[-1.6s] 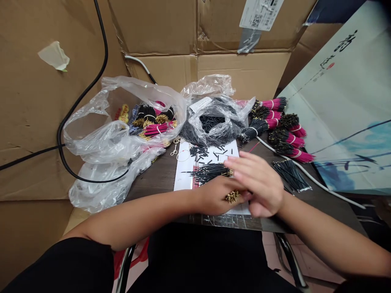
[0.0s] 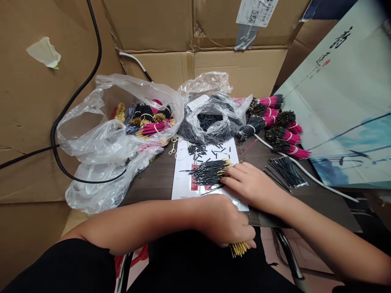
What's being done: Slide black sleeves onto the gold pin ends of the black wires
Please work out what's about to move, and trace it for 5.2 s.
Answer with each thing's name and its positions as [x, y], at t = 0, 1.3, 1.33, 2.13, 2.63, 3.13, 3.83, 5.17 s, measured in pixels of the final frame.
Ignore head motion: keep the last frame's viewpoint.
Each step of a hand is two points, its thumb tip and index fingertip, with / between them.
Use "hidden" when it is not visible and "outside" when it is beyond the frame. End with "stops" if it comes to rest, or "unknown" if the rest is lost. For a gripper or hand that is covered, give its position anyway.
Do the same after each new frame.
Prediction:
bundle of black wires with gold pins: [239, 247] [238, 227] [238, 223] [222, 173] [225, 178] [217, 175] [223, 181] [210, 170]
small bunch of black sleeved wires: hidden [232, 170] [234, 170] hidden hidden [253, 168] [270, 167] [250, 178]
left hand: [252, 247]/[239, 232] [248, 228]/[236, 218] [249, 226]/[236, 216] [239, 171]/[245, 163] [238, 174]/[245, 171] [234, 170]/[243, 158] [219, 177]/[220, 176] [213, 187]/[204, 168]
right hand: [228, 186]/[222, 181] [238, 174]/[232, 173] [240, 173]/[234, 172] [235, 177]/[232, 181] [237, 182]/[228, 175] [249, 173]/[245, 179] [257, 158]/[263, 178] [238, 180]/[241, 171]

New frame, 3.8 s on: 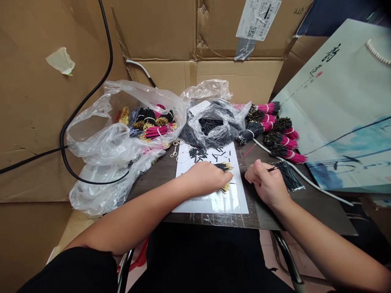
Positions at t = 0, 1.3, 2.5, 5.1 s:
bundle of black wires with gold pins: [224, 184] [211, 173] hidden hidden
small bunch of black sleeved wires: [269, 170] [249, 181] hidden hidden
left hand: [220, 179]/[221, 179] [214, 189]/[205, 171] unknown
right hand: [256, 162]/[262, 180] [238, 183]/[240, 174] [220, 206]/[221, 177] [227, 215]/[214, 182]

